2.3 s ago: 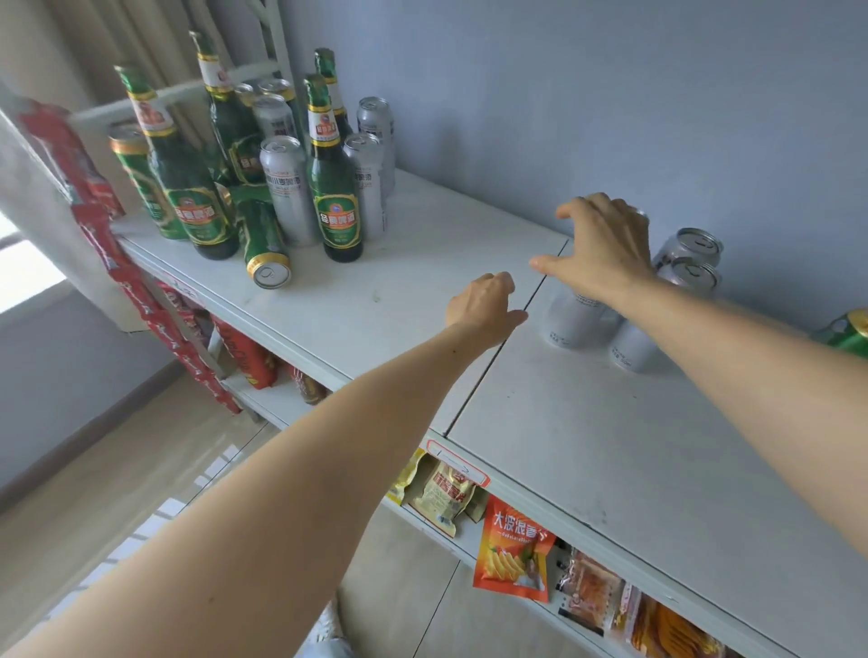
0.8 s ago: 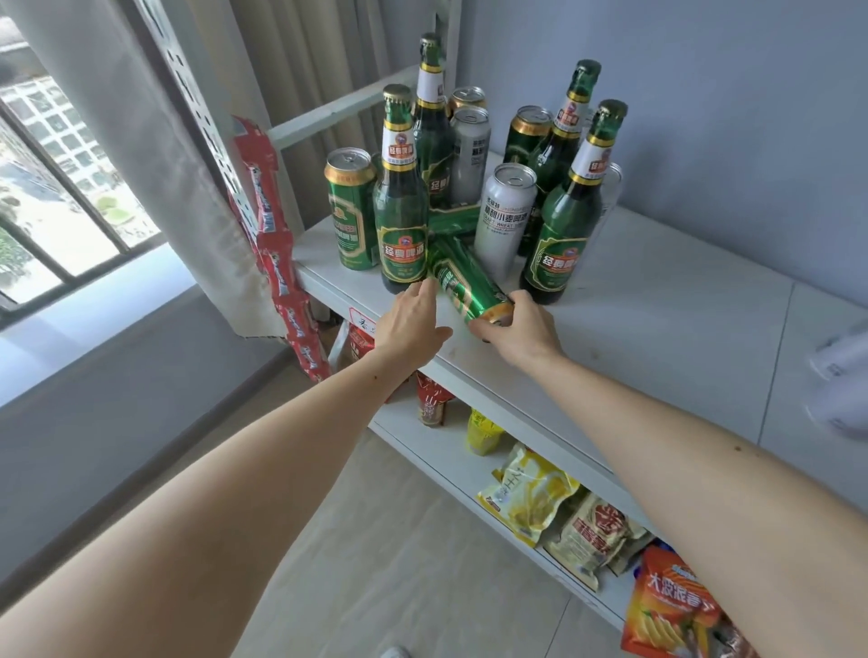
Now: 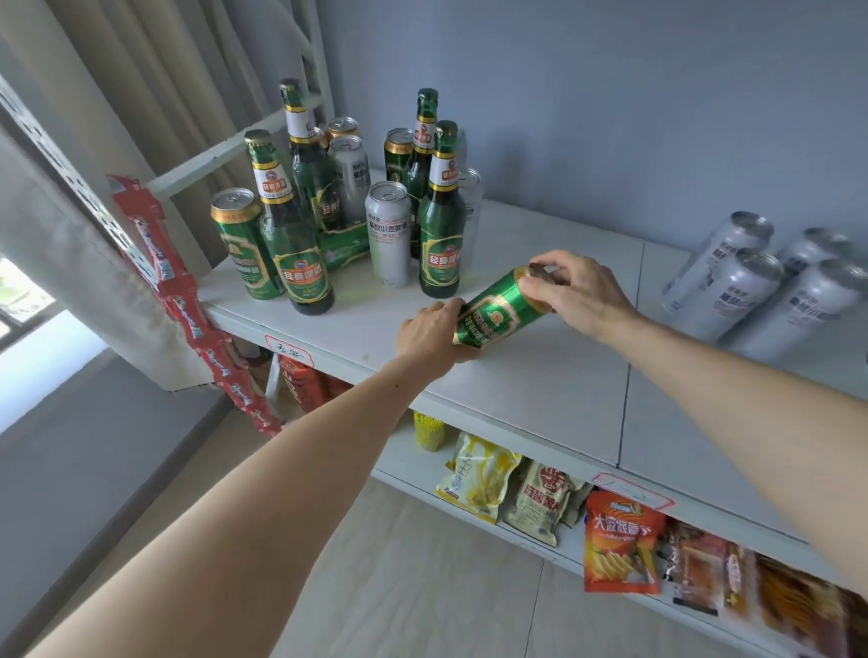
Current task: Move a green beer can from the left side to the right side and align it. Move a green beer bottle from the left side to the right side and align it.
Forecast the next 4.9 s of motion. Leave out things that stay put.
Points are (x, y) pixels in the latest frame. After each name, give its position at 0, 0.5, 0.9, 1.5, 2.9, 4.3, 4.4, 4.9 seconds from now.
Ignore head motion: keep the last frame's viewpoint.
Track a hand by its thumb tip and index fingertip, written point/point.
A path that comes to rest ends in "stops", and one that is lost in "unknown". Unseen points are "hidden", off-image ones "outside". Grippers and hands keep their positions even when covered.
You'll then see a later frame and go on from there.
green beer can with gold rim: (502, 308) (718, 344) outside outside outside (860, 315) stops
left hand: (478, 350)/(462, 305) (690, 389)/(664, 345) outside/(866, 398) outside outside/(829, 330) (458, 316)/(444, 300) (436, 298)/(422, 282) (430, 220)/(409, 192)
right hand: (519, 280)/(524, 267) (763, 324)/(778, 291) outside outside outside (524, 274)/(528, 239) (491, 249)/(502, 212) (423, 159)/(449, 145)

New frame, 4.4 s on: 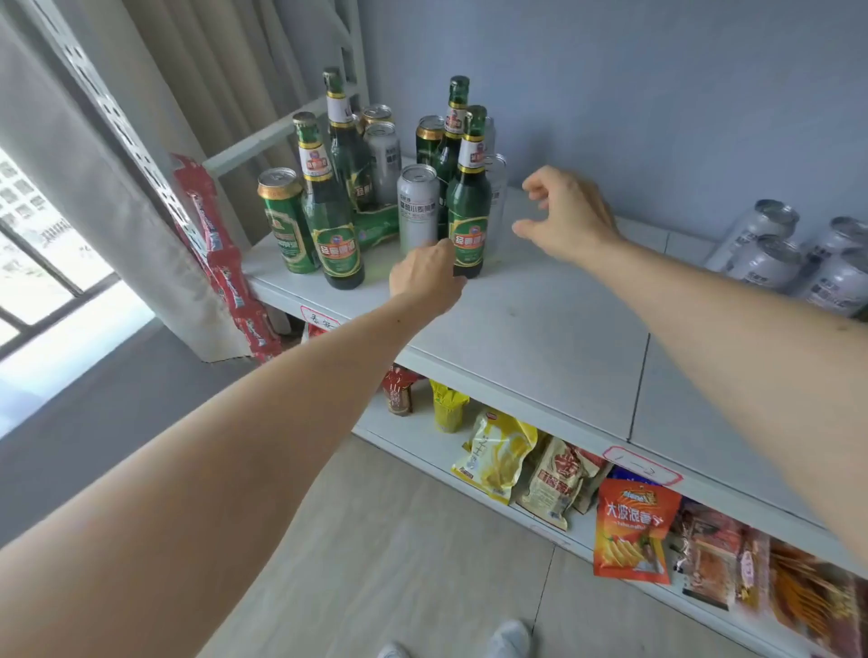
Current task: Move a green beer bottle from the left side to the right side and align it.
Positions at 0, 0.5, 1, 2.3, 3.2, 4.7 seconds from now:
green glass beer bottle: (468, 206) (472, 209) (484, 209) outside outside outside
left hand: (460, 273)/(448, 258) (458, 200)/(439, 174) (488, 213)/(461, 184) outside outside outside
right hand: (514, 227)/(526, 192) (454, 141)/(479, 129) (483, 128)/(500, 131) outside outside outside

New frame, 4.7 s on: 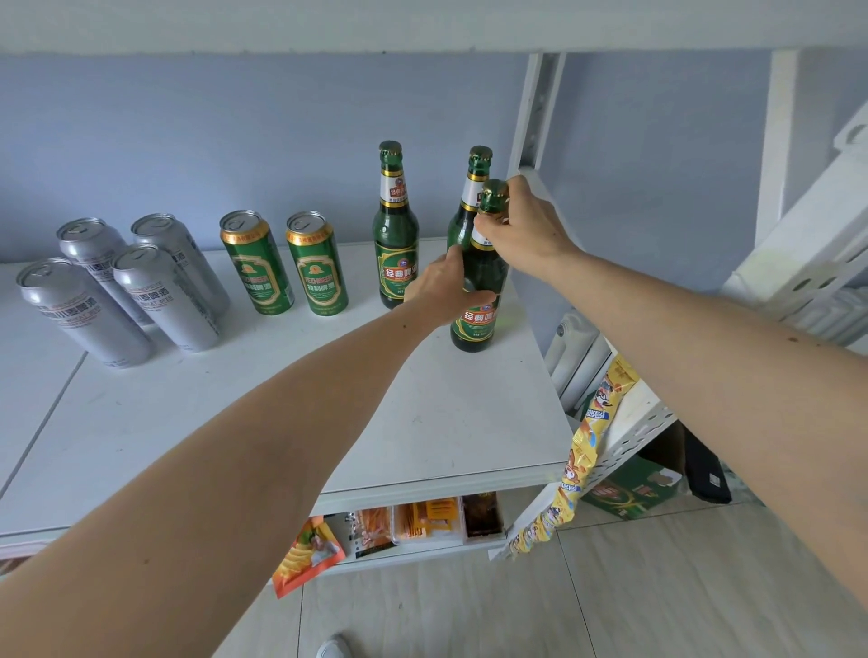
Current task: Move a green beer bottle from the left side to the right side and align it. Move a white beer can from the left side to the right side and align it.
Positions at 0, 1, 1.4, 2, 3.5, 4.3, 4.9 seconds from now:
green glass beer bottle: (481, 275) (478, 294) (478, 294) hidden hidden hidden hidden
white beer can: outside outside outside outside outside outside (95, 362)
left hand: (493, 294)/(465, 258) (302, 320)/(287, 293) outside outside outside (6, 399)/outside (166, 388)/(121, 369)
right hand: (478, 214)/(497, 200) (325, 237)/(310, 213) (2, 343)/outside outside outside outside (85, 344)/(117, 299)

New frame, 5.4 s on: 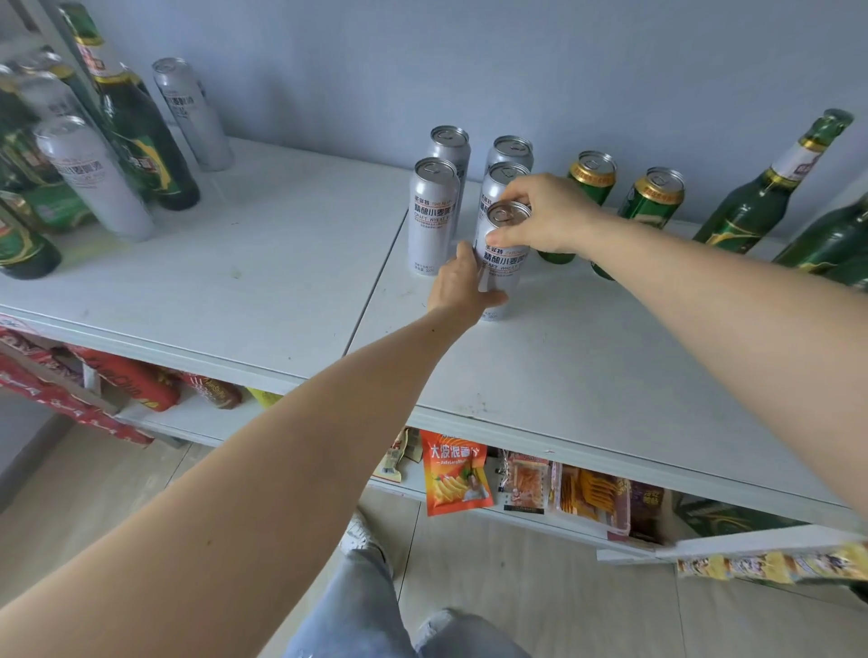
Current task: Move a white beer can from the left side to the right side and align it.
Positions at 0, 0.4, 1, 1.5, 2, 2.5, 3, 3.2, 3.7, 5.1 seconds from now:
white beer can: (502, 256) (499, 259) (468, 256) stops
white beer can: (96, 179) (96, 179) (96, 179) (96, 179) (96, 179) (94, 172) (110, 174) (147, 181) (313, 219) (425, 250)
left hand: (503, 297)/(472, 270) (503, 294)/(469, 271) (386, 267)/(373, 248) (197, 250)/(185, 230) (92, 238)/(59, 212) (123, 215)/(90, 199) (132, 218)/(96, 200) (162, 224)/(130, 204) (317, 269)/(289, 240) (421, 292)/(394, 267)
right hand: (483, 241)/(497, 200) (485, 235)/(502, 188) (409, 184)/(405, 158) (184, 165)/(181, 137) (58, 156)/(56, 116) (53, 160)/(67, 115) (70, 160)/(88, 127) (104, 164)/(121, 125) (270, 193)/(293, 156) (407, 223)/(424, 193)

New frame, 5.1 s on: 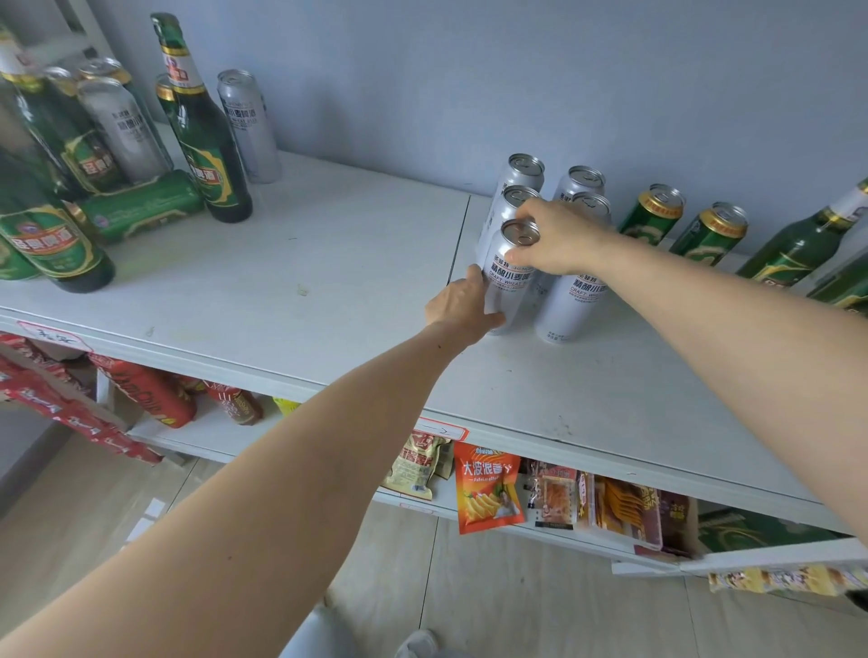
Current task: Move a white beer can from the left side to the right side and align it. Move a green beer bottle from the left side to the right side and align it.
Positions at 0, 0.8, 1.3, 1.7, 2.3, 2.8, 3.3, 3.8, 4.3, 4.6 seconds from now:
green glass beer bottle: (206, 138) (206, 138) (206, 138) (197, 128) (232, 133) (380, 209) (601, 309) (863, 344) outside (861, 288)
left hand: (502, 315)/(475, 290) (394, 268)/(371, 242) (220, 191)/(180, 156) (214, 166)/(175, 128) (253, 178)/(213, 129) (402, 257)/(363, 204) (605, 364)/(569, 284) outside/(806, 319) (858, 344)/(808, 294) (853, 328)/(806, 282)
right hand: (509, 250)/(519, 221) (383, 180)/(396, 140) (204, 118)/(231, 77) (147, 61)/(186, 60) (204, 46)/(242, 58) (370, 97)/(398, 118) (643, 193)/(653, 218) outside outside outside

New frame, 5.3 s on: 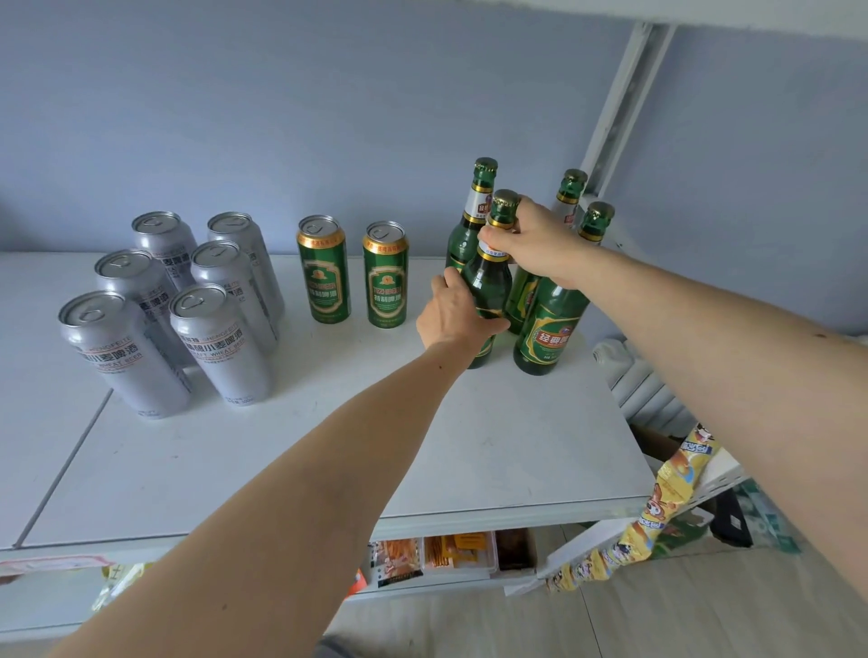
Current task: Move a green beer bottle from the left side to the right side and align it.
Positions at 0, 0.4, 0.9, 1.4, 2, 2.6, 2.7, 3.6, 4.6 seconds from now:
green glass beer bottle: outside outside outside outside outside outside outside outside (202, 397)
left hand: (507, 320)/(458, 287) (496, 327)/(455, 293) (440, 309)/(424, 288) (146, 297)/(145, 272) outside outside outside outside (173, 499)/(169, 420)
right hand: (477, 229)/(484, 216) (478, 238)/(499, 209) (460, 214)/(465, 155) (102, 223)/(78, 190) outside outside outside outside (36, 321)/(130, 314)

